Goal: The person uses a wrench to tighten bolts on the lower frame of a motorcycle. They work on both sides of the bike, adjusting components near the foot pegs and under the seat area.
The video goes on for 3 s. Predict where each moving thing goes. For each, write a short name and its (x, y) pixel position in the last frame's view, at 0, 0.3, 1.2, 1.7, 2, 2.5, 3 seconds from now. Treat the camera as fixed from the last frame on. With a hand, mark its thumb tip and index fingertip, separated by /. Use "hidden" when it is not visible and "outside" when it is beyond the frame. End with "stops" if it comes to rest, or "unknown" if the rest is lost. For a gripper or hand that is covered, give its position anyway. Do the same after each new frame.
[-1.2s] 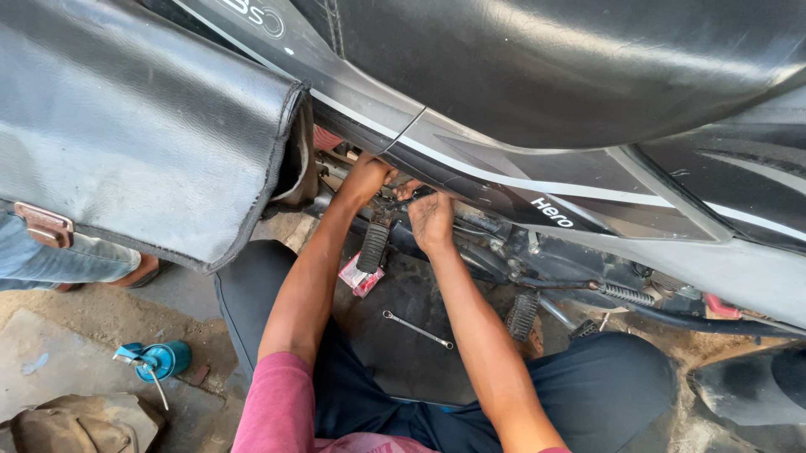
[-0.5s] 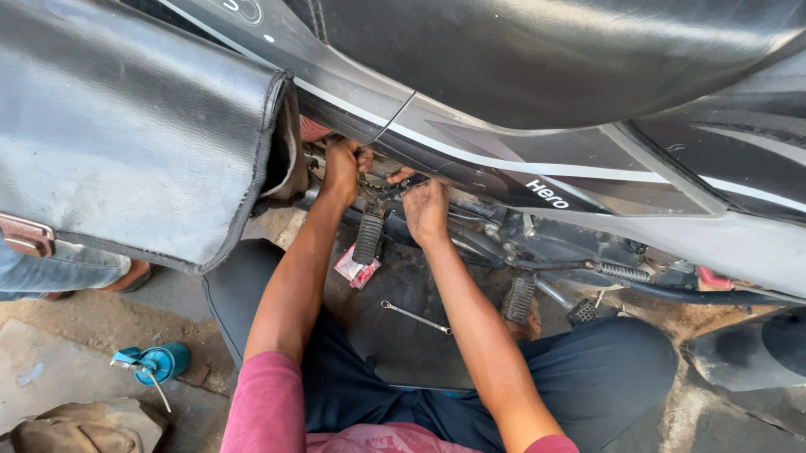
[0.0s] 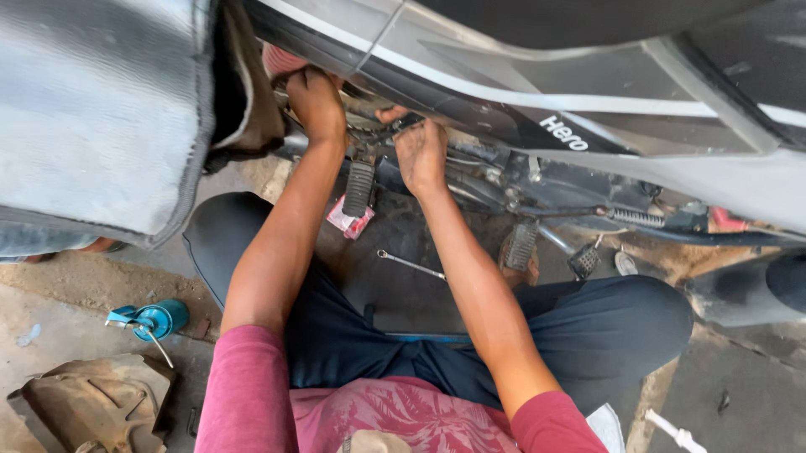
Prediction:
silver ring wrench: (413, 266) (413, 266) (413, 266) (413, 266) (408, 265) (373, 265) (419, 226)
left hand: (317, 64)/(330, 62) (323, 62)/(334, 57) (290, 69)/(298, 71) (314, 82)/(305, 75) (324, 81)/(309, 78) (337, 81)/(320, 77) (346, 78)/(339, 68)
right hand: (429, 112)/(399, 110) (436, 140)/(417, 131) (431, 147)/(430, 138) (383, 261)/(380, 251) (424, 280)/(426, 275) (389, 270)/(398, 269) (455, 252)/(429, 237)

